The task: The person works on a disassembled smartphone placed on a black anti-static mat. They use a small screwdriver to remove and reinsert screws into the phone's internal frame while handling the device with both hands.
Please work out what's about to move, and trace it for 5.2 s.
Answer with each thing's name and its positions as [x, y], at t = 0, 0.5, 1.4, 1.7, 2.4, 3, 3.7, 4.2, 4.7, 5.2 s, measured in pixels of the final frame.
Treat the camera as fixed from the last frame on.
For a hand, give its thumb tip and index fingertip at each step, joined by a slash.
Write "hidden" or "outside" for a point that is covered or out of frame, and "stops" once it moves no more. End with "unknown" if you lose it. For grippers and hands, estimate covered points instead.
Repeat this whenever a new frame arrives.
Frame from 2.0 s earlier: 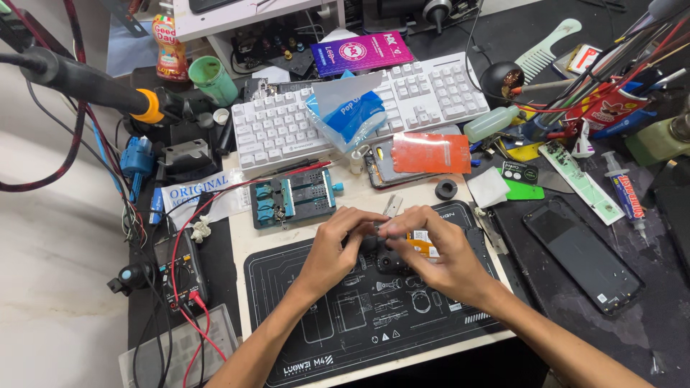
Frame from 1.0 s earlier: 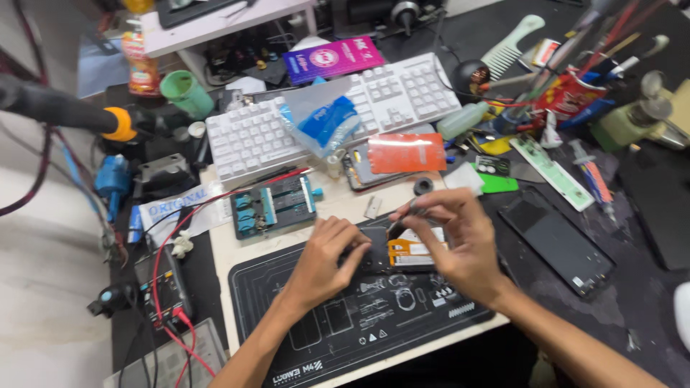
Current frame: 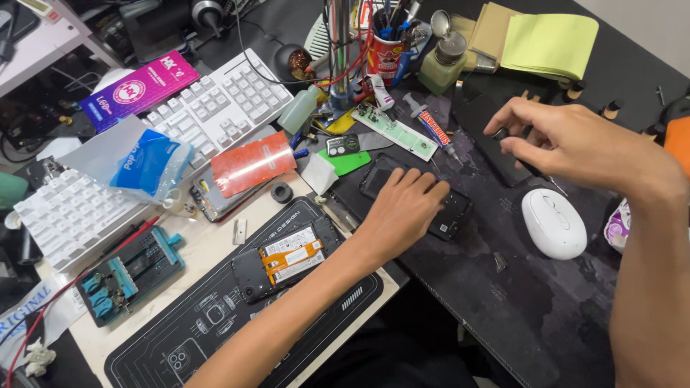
small black precision screwdriver: [522, 157] [559, 140] [483, 138] [402, 170] [194, 253] [189, 263] [189, 256] stops
left hand: [440, 208]/[440, 195] [432, 217]/[458, 194] [314, 237]/[323, 215] [199, 255]/[200, 244] [187, 259]/[183, 239] [202, 267]/[192, 239] [220, 271]/[208, 249] [222, 267]/[216, 260] [205, 269]/[209, 252] [214, 268]/[213, 259]
right hand: [504, 143]/[498, 129] [546, 130]/[535, 116] [475, 151]/[472, 123] [350, 153]/[357, 150] [210, 258]/[192, 230] [194, 272]/[187, 243] [198, 257]/[186, 247] stops

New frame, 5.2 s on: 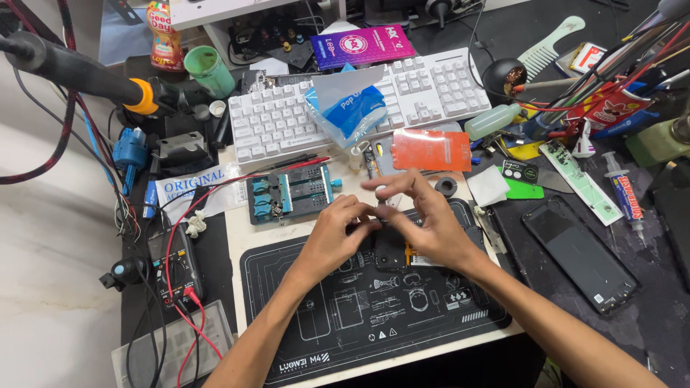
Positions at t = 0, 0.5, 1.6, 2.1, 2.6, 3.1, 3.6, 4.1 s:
small black precision screwdriver: [381, 207] [378, 210] [380, 205] [392, 194] [552, 226] [657, 242] outside [676, 213]
left hand: [374, 226]/[375, 217] [379, 227]/[374, 218] [379, 227]/[377, 219] [380, 222]/[379, 214] [392, 225]/[384, 222] [492, 237]/[479, 228] [615, 276]/[612, 264] [570, 263]/[562, 253]
right hand: [385, 211]/[386, 198] [382, 211]/[383, 200] [384, 209]/[384, 195] [393, 210]/[401, 170] [553, 252]/[551, 215] [658, 269]/[661, 233] outside [650, 239]/[671, 211]

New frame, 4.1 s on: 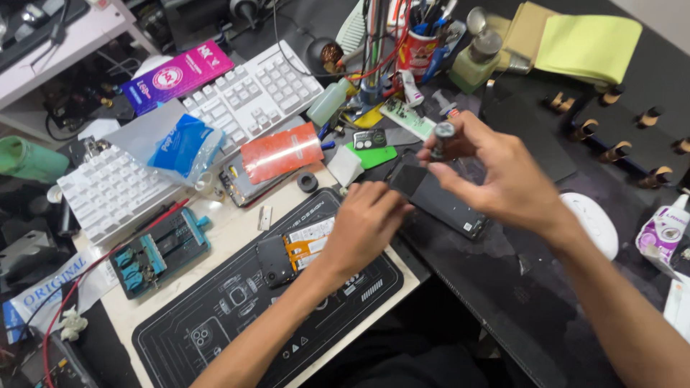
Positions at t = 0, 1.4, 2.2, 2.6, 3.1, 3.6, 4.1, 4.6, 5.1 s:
small black precision screwdriver: [440, 144] [355, 224] [344, 250] [340, 245] [337, 245] [339, 241] [332, 244] [337, 248] [330, 246]
left hand: [407, 212]/[398, 206] [312, 233]/[322, 224] [342, 260]/[352, 243] [355, 261]/[353, 241] [345, 262]/[345, 247] [352, 265]/[351, 234] [348, 263]/[341, 236] [350, 267]/[339, 237] [347, 277]/[330, 241]
right hand: [434, 173]/[436, 144] [358, 243]/[371, 212] [346, 262]/[351, 251] [347, 260]/[349, 246] [348, 254]/[345, 245] [350, 250]/[348, 237] [343, 262]/[342, 245] [340, 265]/[343, 249] [341, 259]/[340, 244]

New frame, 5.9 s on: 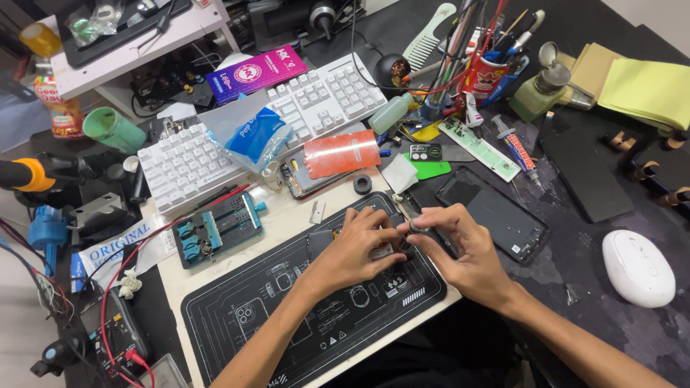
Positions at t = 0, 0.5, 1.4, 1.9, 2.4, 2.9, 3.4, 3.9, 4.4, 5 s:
small black precision screwdriver: [410, 230] [554, 146] [654, 118] [646, 121] [648, 119] [651, 121] [648, 122] [647, 121] [655, 119] [663, 117]
left hand: [405, 264]/[400, 245] [436, 227]/[423, 220] [530, 270]/[545, 228] [553, 279]/[554, 224] [550, 275]/[547, 219] [551, 274]/[546, 218] [553, 270]/[552, 218] [555, 267]/[550, 217] [549, 277]/[555, 226] [533, 282]/[549, 238]
right hand: [416, 244]/[419, 222] [565, 141]/[604, 122] [682, 112]/outside [670, 118]/outside [676, 119]/outside [677, 119]/outside [672, 119]/outside [671, 118]/outside [679, 114]/outside [688, 112]/outside

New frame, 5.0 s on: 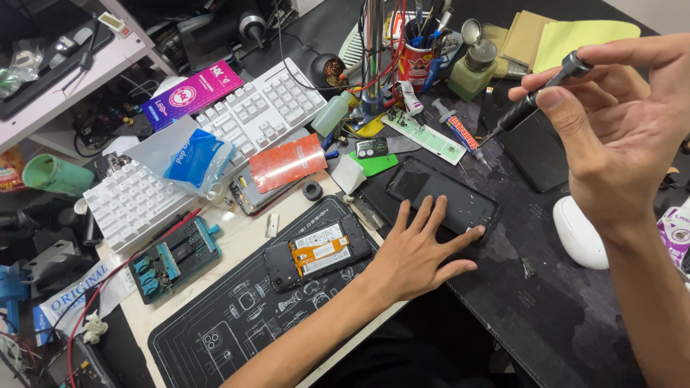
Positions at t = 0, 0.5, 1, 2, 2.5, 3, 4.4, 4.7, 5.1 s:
small black precision screwdriver: [533, 100] [532, 102] [499, 113] [311, 222] [269, 263] [268, 267] [252, 259] [255, 266] [264, 278]
left hand: [472, 269]/[481, 223] [464, 259]/[466, 215] [459, 252]/[452, 208] [256, 259]/[248, 275] [240, 250]/[244, 257] [243, 263]/[249, 256] [270, 276]/[247, 239] [265, 281]/[253, 245] [282, 284]/[274, 270]
right hand: [551, 92]/[588, 67] [551, 95]/[591, 70] [515, 104]/[523, 84] [317, 225]/[317, 202] [279, 265]/[275, 247] [280, 273]/[272, 258] [338, 380]/[323, 361] outside [264, 298]/[249, 272]

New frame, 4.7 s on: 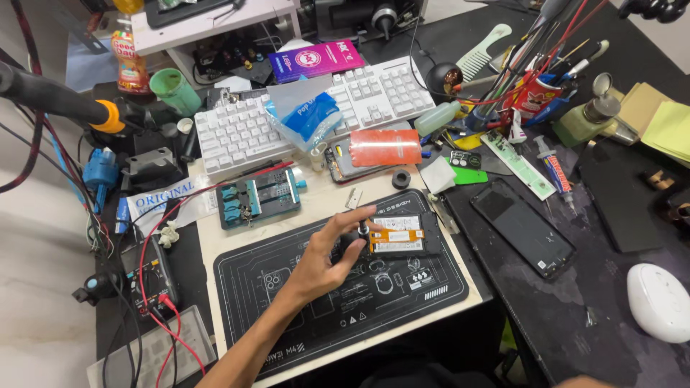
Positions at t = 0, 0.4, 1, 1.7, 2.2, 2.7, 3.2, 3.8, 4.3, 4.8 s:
small black precision screwdriver: [362, 231] [367, 244] [354, 250] [362, 247] [364, 245] [367, 248] [364, 244] [372, 232] [446, 207] [601, 185]
left hand: [363, 249]/[371, 211] [370, 258]/[365, 242] [372, 260]/[352, 245] [362, 273]/[360, 242] [367, 271]/[360, 250] [367, 269]/[365, 245] [370, 272]/[365, 245] [369, 268]/[363, 253] [369, 257]/[365, 248] [495, 252]/[496, 241]
right hand: outside/[422, 382] [379, 261]/[375, 232] [361, 265]/[363, 245] [362, 266]/[370, 246] [372, 253]/[370, 241] [362, 261]/[370, 247] [371, 259]/[369, 242] [377, 253]/[377, 227] [455, 233]/[445, 202] [597, 211]/[602, 186]

